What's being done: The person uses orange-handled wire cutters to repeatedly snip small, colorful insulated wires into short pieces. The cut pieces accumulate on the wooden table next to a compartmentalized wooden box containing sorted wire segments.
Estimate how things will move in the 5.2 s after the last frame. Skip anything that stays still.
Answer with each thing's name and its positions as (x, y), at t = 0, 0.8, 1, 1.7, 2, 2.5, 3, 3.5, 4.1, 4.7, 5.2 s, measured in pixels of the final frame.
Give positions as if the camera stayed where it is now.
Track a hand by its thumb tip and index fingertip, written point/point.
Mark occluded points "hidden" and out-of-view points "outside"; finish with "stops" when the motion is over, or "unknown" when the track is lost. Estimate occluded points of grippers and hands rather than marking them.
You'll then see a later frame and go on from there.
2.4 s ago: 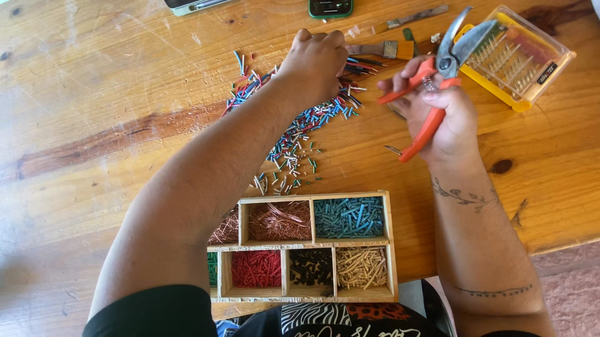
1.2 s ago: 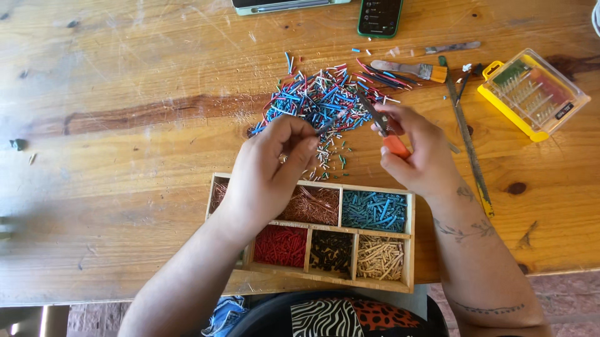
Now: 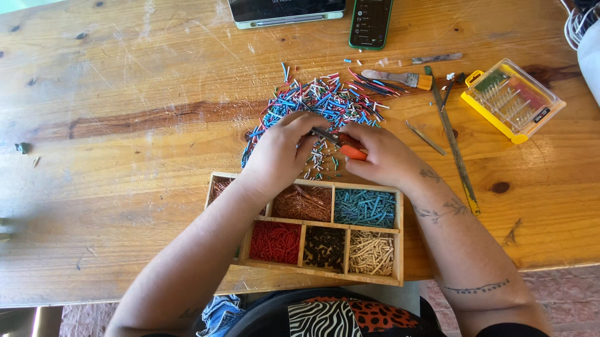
orange-handled cutters: (343, 146) (354, 132) (354, 137) (356, 140) (356, 139) (354, 139) (351, 134) (392, 112) (402, 110) (402, 109) (398, 116)
short dark insulated wire: (316, 134) (321, 113) (317, 118) hidden hidden hidden hidden hidden hidden hidden hidden
left hand: (314, 136)/(324, 120) (328, 119)/(342, 110) (325, 121)/(340, 109) (323, 130)/(337, 113) (323, 131)/(337, 114) (324, 128)/(335, 113) (322, 130)/(335, 109) (326, 111)/(338, 105) (357, 99)/(364, 101) (355, 98)/(367, 95) (342, 90)/(338, 89)
right hand: (347, 165)/(339, 140) (354, 150)/(358, 138) (354, 154)/(356, 131) (357, 153)/(362, 132) (355, 152)/(361, 133) (355, 152)/(360, 134) (357, 145)/(365, 138) (394, 134)/(408, 115) (401, 130)/(417, 120) (400, 129)/(417, 118) (396, 137)/(410, 125)

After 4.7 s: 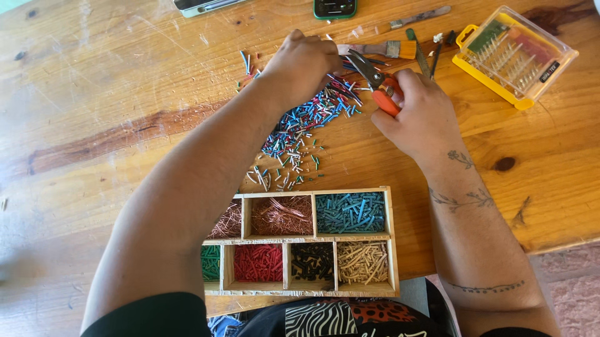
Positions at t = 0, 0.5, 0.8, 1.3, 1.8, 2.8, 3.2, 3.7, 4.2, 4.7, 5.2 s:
orange-handled cutters: (380, 88) (376, 97) (352, 115) (353, 117) (344, 120) (350, 113) (339, 120) (338, 121) (350, 114) (382, 89) (385, 87)
black insulated wire: hidden (320, 51) (321, 88) (322, 84) (303, 95) hidden hidden hidden hidden hidden hidden
left hand: (328, 79)/(341, 74) (308, 75)/(303, 74) (310, 112)/(311, 107) (307, 108)/(309, 104) (303, 106)/(317, 89) (293, 105)/(306, 86) (297, 116)/(311, 93) (300, 117)/(313, 91) (284, 114)/(299, 93) (317, 57)/(325, 55) (334, 64)/(332, 63)
right hand: (381, 111)/(398, 96) (378, 122)/(392, 105) (348, 138)/(357, 118) (351, 140)/(358, 118) (345, 141)/(355, 132) (354, 135)/(359, 118) (350, 140)/(355, 124) (349, 139)/(355, 129) (355, 140)/(363, 118) (387, 115)/(406, 103) (388, 112)/(410, 101)

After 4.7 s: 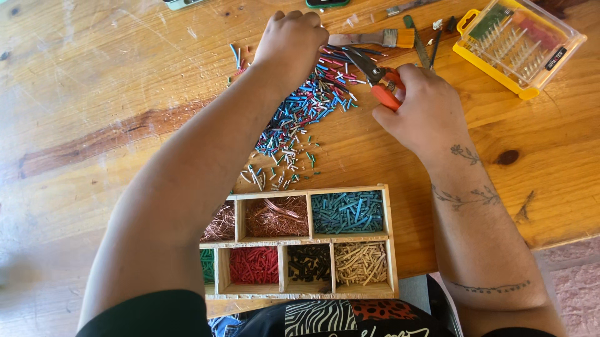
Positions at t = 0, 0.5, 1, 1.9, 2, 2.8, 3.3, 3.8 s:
orange-handled cutters: (378, 81) (381, 79) (390, 72) (331, 116) (332, 116) (325, 123) (331, 113) (328, 115)
black insulated wire: hidden (343, 45) (340, 43) (287, 92) (287, 89) (281, 108) hidden hidden
left hand: (310, 49)/(319, 46) (329, 55)/(326, 55) (320, 57)/(324, 53) (277, 120)/(281, 115) (277, 117)/(281, 112) (280, 113)/(301, 95) (278, 114)/(292, 87) (276, 117)/(297, 91)
right hand: (384, 108)/(403, 95) (385, 105)/(407, 94) (384, 102)/(406, 91) (344, 148)/(333, 116) (344, 148)/(333, 119) (330, 147)/(330, 118) (342, 138)/(343, 116) (342, 136)/(346, 124)

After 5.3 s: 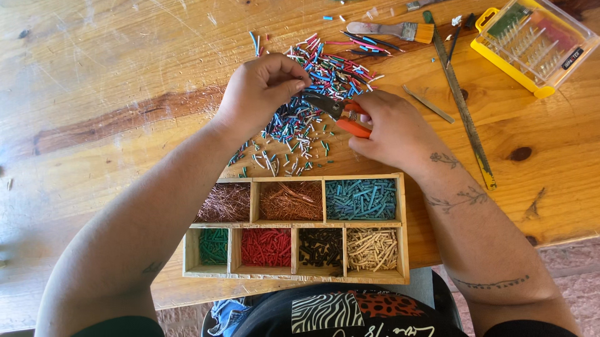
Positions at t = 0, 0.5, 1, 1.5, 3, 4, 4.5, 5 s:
orange-handled cutters: (342, 113) (342, 114) (345, 106) (340, 102) (343, 105) (345, 104) (345, 100) (347, 104)
black insulated wire: (307, 87) (308, 85) (299, 82) (294, 81) hidden hidden hidden hidden
left hand: (302, 85)/(306, 82) (309, 80)/(316, 76) (310, 92)/(325, 76) (303, 92)/(317, 73) (299, 95)/(326, 70) (304, 98)/(331, 78) (296, 93)/(321, 61) (303, 101)/(330, 65)
right hand: (354, 136)/(352, 113) (349, 135)/(351, 124) (346, 130)/(349, 113) (336, 123)/(356, 119) (354, 128)/(363, 119) (349, 124)/(362, 118) (352, 125)/(368, 105) (355, 127)/(366, 117)

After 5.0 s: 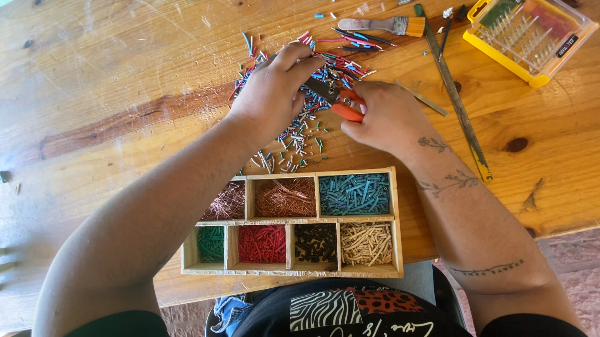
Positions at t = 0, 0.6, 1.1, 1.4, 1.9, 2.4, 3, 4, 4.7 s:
orange-handled cutters: (339, 99) (356, 86) (397, 49) (396, 51) (393, 52) (373, 66) (343, 95) stops
short dark insulated wire: hidden hidden hidden hidden hidden (318, 47) (299, 76) (304, 76) (304, 71)
left hand: (295, 97)/(321, 60) (278, 95)/(293, 71) (310, 66)/(321, 59) (339, 69)/(340, 70) (332, 64)/(336, 63) (313, 68)/(300, 55) (284, 79)/(300, 71) (304, 86)/(323, 58) (301, 81)/(320, 56)
right hand: (349, 122)/(359, 112) (362, 114)/(376, 98) (394, 84)/(414, 58) (396, 84)/(411, 56) (390, 81)/(404, 48) (370, 95)/(386, 56) (346, 122)/(350, 83) (347, 120)/(359, 111) (356, 114)/(364, 94)

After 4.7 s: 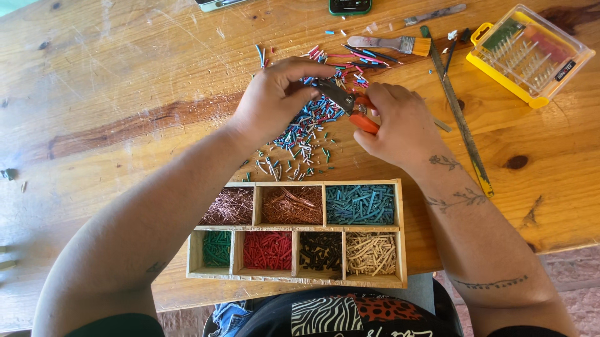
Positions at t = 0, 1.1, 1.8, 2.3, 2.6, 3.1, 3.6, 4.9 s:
orange-handled cutters: (354, 108) (353, 112) (390, 79) (406, 68) (407, 69) (364, 106) (353, 118) (355, 112)
red insulated wire: hidden hidden hidden hidden (343, 51) (326, 75) (313, 99) hidden
left hand: (312, 93)/(332, 71) (313, 101)/(339, 89) (289, 92)/(307, 78) (331, 56)/(335, 54) (332, 55)/(337, 53) (321, 92)/(310, 79) (312, 102)/(328, 87) (316, 102)/(341, 79)
right hand: (363, 126)/(371, 107) (364, 133)/(377, 127) (385, 109)/(404, 85) (403, 100)/(419, 78) (403, 97)/(416, 76) (371, 132)/(373, 110) (359, 144)/(358, 115) (365, 136)/(376, 125)

